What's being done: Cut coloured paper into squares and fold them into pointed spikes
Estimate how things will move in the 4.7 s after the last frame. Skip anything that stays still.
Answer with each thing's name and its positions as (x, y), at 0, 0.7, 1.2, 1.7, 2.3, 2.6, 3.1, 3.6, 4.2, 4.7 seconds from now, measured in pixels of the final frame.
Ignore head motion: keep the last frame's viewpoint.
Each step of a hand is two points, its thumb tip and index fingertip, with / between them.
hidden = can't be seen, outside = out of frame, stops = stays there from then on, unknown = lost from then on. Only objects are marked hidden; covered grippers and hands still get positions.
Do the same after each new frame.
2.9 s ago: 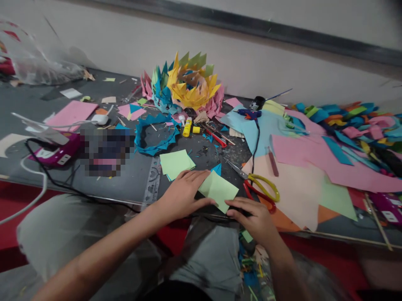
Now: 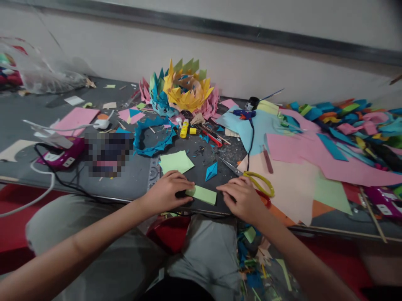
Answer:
light green paper square: (203, 195) (206, 194) (205, 199) (203, 204) (204, 207) (205, 203) (197, 204) stops
left hand: (191, 198)/(196, 190) (198, 190)/(198, 185) (196, 189)/(196, 188) (194, 190)/(198, 192) (193, 195)/(196, 192) (193, 195)/(195, 189) (193, 187)/(190, 189) (195, 199)/(198, 195) stops
right hand: (224, 193)/(217, 193) (202, 186)/(201, 183) (202, 187)/(200, 187) (205, 196)/(201, 195) (205, 198)/(197, 192) (208, 198)/(206, 191) (199, 199)/(200, 197) (201, 200)/(197, 195) stops

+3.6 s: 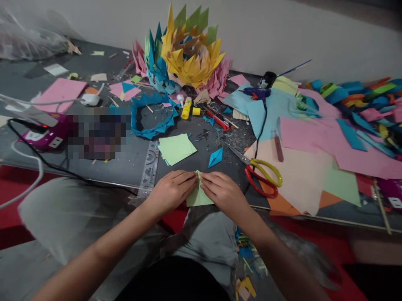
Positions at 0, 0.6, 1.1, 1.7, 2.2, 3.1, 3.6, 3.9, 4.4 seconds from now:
light green paper square: (199, 191) (200, 192) (200, 192) (201, 191) (199, 189) (197, 188) (200, 164) (194, 181) (194, 176)
left hand: (196, 186)/(199, 182) (196, 188)/(200, 181) (196, 188)/(199, 183) (195, 197)/(196, 187) (191, 202)/(195, 186) (191, 173)/(197, 170) (188, 171)/(182, 174) (190, 177)/(186, 174) (187, 169)/(181, 168)
right hand: (202, 186)/(197, 181) (202, 187)/(196, 182) (201, 186)/(197, 181) (202, 187)/(195, 181) (196, 209)/(197, 187) (209, 193)/(211, 195) (215, 180)/(215, 174) (204, 173)/(205, 180) (201, 167)/(204, 171)

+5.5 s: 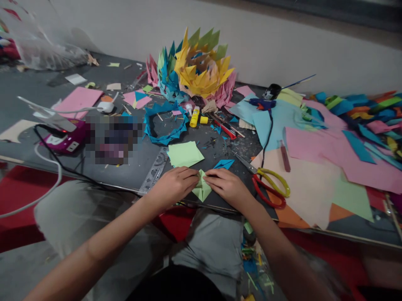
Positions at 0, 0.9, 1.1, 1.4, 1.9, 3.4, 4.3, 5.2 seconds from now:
left hand: (198, 183)/(200, 181) (198, 184)/(200, 183) (198, 184)/(199, 183) (199, 183)/(201, 179) (201, 198)/(203, 181) (198, 178)/(198, 180) (196, 179)/(198, 181) (194, 185)/(197, 183)
right hand: (207, 182)/(201, 179) (207, 182)/(201, 181) (207, 182)/(201, 180) (206, 182)/(201, 180) (206, 179)/(202, 178) (207, 176)/(201, 178) (214, 177)/(206, 176) (214, 185)/(206, 184)

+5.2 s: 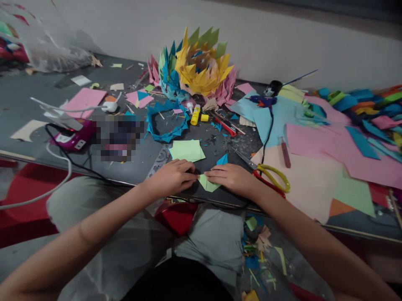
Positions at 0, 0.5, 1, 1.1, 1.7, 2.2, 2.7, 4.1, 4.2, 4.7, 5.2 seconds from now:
light green paper square: (209, 182) (211, 181) (216, 181) (216, 178) (213, 180) (213, 178) (211, 178) (218, 178) (218, 179) (224, 175) (218, 172)
blue folded paper spike: (222, 161) (227, 166) (232, 165) (232, 165) (232, 165) (232, 165) (232, 165) (236, 162) (240, 163) stops
left hand: (195, 180)/(198, 179) (196, 183)/(197, 179) (206, 187)/(207, 184) (206, 186)/(206, 184) (206, 185)/(208, 185) (205, 184)/(207, 185) (204, 186)/(203, 187) (202, 196)/(206, 184) (203, 193)/(206, 184) (216, 185)/(217, 182) (220, 194)/(219, 179)
right hand: (214, 180)/(206, 180) (226, 179)/(216, 175) (218, 193)/(213, 180) (217, 193)/(214, 182) (210, 191)/(214, 188) (212, 182)/(215, 185) (211, 179)/(217, 182) (226, 177)/(229, 175) (230, 181)/(232, 181) unknown

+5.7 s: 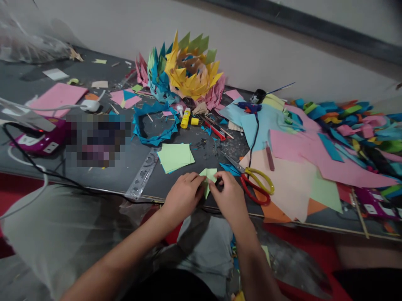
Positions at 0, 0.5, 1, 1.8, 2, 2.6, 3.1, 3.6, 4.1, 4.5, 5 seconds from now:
light green paper square: (209, 179) (206, 182) (209, 182) (207, 183) (206, 181) (207, 182) (207, 181) (207, 180) (206, 184) (201, 182) (198, 184)
left hand: (203, 186)/(206, 180) (204, 186)/(207, 172) (206, 187)/(209, 176) (203, 188)/(204, 189) (206, 193)/(204, 191) (206, 197)/(205, 194) (203, 199)/(208, 195) (204, 194)/(204, 180) (196, 177)/(200, 168) (194, 178)/(195, 182) (191, 180)/(195, 182)
right hand: (212, 181)/(212, 178) (212, 181)/(205, 174) (216, 187)/(212, 176) (212, 190)/(209, 186) (212, 189)/(208, 187) (207, 185)/(212, 185) (214, 178)/(213, 178) (207, 181)/(210, 175) (204, 179)/(202, 181) (200, 175)/(194, 175) (201, 180)/(197, 182)

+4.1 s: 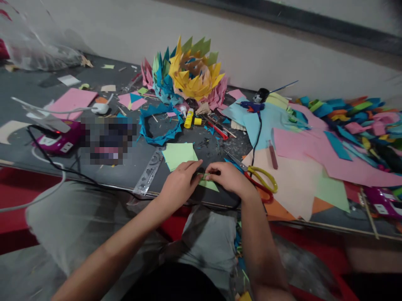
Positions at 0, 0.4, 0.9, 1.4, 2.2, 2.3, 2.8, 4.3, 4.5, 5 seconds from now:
light green paper square: (209, 181) (204, 179) (201, 182) (201, 182) (203, 182) (204, 180) (203, 179) (201, 177) (203, 176) (204, 175)
left hand: (200, 175)/(203, 166) (198, 176)/(198, 180) (194, 178)/(199, 180) (194, 181)/(197, 182) (193, 188)/(194, 184) (197, 189)/(192, 185) (202, 190)/(201, 183) (194, 191)/(197, 191) (194, 192)/(197, 189) (195, 194)/(202, 186)
right hand: (206, 177)/(205, 179) (203, 173)/(197, 173) (204, 178)/(200, 180) (208, 181)/(201, 180) (211, 176)/(202, 177) (213, 175)/(205, 175) (210, 185)/(202, 183) (201, 178)/(203, 181) (204, 179)/(205, 181) (207, 181)/(204, 182)

